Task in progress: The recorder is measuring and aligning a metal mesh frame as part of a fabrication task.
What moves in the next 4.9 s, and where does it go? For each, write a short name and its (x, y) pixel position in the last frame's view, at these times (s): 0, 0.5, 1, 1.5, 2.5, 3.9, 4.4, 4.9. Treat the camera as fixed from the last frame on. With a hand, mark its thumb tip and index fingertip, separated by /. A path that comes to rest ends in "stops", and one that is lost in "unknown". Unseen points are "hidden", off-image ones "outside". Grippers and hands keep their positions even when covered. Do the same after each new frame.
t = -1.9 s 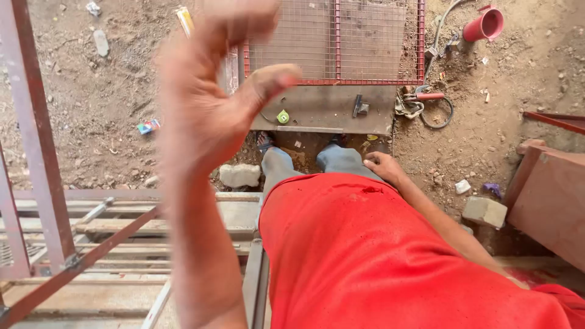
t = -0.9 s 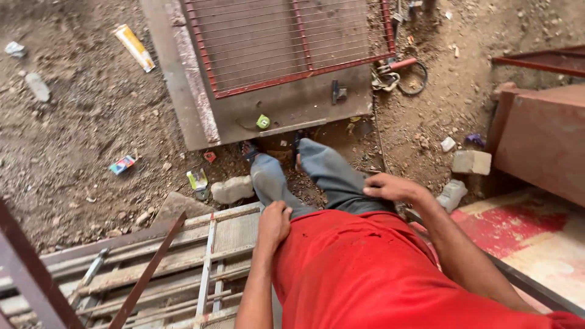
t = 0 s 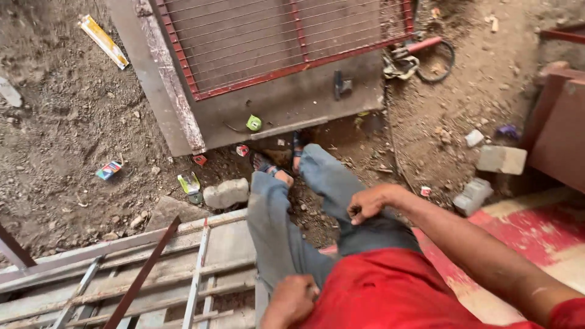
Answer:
red metal mesh frame: (288, 38) (288, 38) (271, 33) outside outside outside outside outside
left hand: (316, 290)/(313, 290) (252, 129)/(244, 122) (234, 113)/(224, 111) (238, 112)/(225, 110) (232, 103)/(215, 97) (321, 142)/(319, 134) unknown
right hand: (356, 225)/(355, 221) (281, 114)/(278, 95) (268, 109)/(275, 96) (266, 107)/(273, 92) (286, 70)/(282, 72) (278, 64)/(273, 65) (279, 63)/(273, 63) (277, 70)/(270, 70)

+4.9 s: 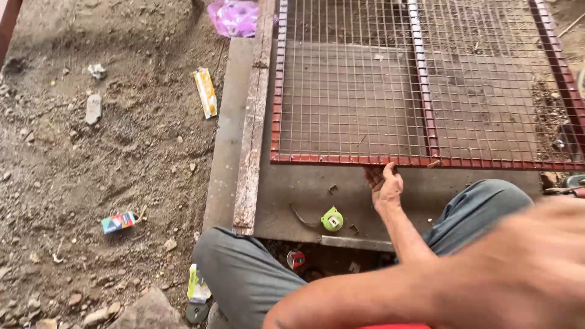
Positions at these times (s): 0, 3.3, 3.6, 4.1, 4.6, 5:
red metal mesh frame: (420, 59) outside stops
long weathered wooden plank: (260, 73) (262, 20) (266, 26) (271, 30) (277, 34) (278, 37)
left hand: outside (256, 191)/(238, 186) (259, 188)/(252, 189) (265, 187)/(240, 187) (263, 188)/(240, 189) (266, 192)/(247, 192)
right hand: (392, 161)/(381, 160) (346, 202)/(347, 187) (347, 200)/(348, 184) (348, 200)/(348, 185) (353, 201)/(353, 186) (353, 203)/(352, 189)

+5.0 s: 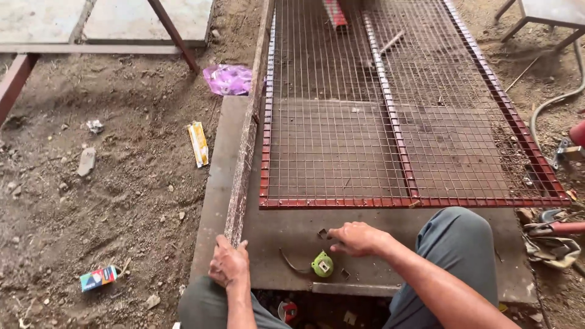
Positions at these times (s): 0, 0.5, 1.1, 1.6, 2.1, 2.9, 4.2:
long weathered wooden plank: (253, 101) (250, 129) (252, 127) (251, 128) (255, 119) (257, 119) (245, 160)
left hand: (246, 244)/(226, 245) (247, 245)/(229, 247) (255, 246)/(237, 248) (256, 251)/(238, 247) (257, 251)/(241, 249) (262, 253)/(246, 251) (253, 252)/(239, 248)

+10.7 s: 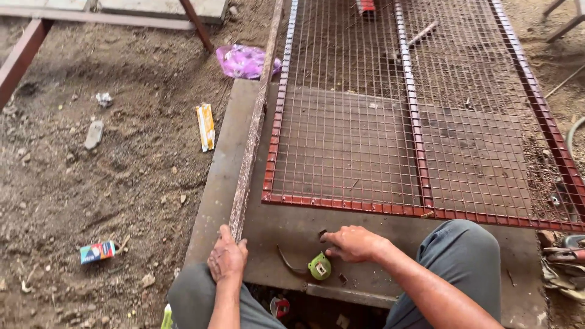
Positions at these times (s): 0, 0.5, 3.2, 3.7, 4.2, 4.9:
long weathered wooden plank: (261, 96) (256, 112) hidden hidden (259, 100) (273, 92)
right hand: (328, 255)/(324, 239) (326, 253)/(322, 239) (316, 277)/(316, 270) (322, 273)/(322, 267) (329, 269)/(334, 263) (332, 258)/(333, 253)

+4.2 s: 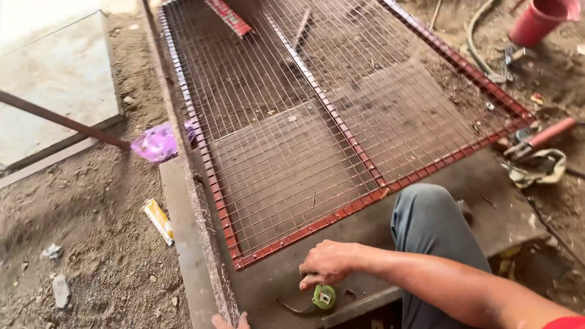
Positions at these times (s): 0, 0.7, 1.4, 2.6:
left hand: (243, 312)/(225, 315) (241, 302)/(223, 309) (240, 301)/(223, 308) (244, 291)/(228, 298)
right hand: (304, 290)/(311, 278) (301, 279)/(305, 270) (300, 279)/(303, 267) (303, 271)/(304, 261)

